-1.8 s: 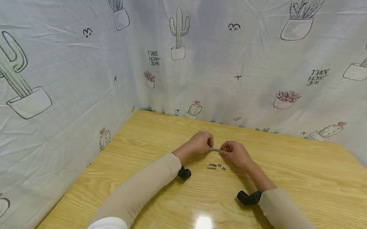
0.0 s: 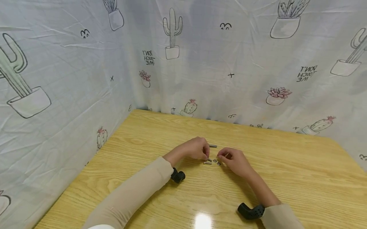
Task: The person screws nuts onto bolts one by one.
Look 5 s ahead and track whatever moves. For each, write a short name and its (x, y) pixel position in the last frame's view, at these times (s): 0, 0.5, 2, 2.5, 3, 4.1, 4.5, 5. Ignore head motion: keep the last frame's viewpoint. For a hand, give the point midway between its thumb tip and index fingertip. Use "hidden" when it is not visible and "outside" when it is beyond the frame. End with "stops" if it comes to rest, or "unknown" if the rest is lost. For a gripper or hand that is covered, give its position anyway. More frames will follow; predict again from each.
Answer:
silver bolt: (209, 160) (209, 154) (213, 144) stops
small silver hex nut: (215, 161) (214, 161) (216, 144) stops
left hand: (206, 160) (205, 155) (210, 145) stops
right hand: (217, 158) (213, 163) (215, 143) (214, 146) (215, 146) (218, 150) (214, 145) (216, 147)

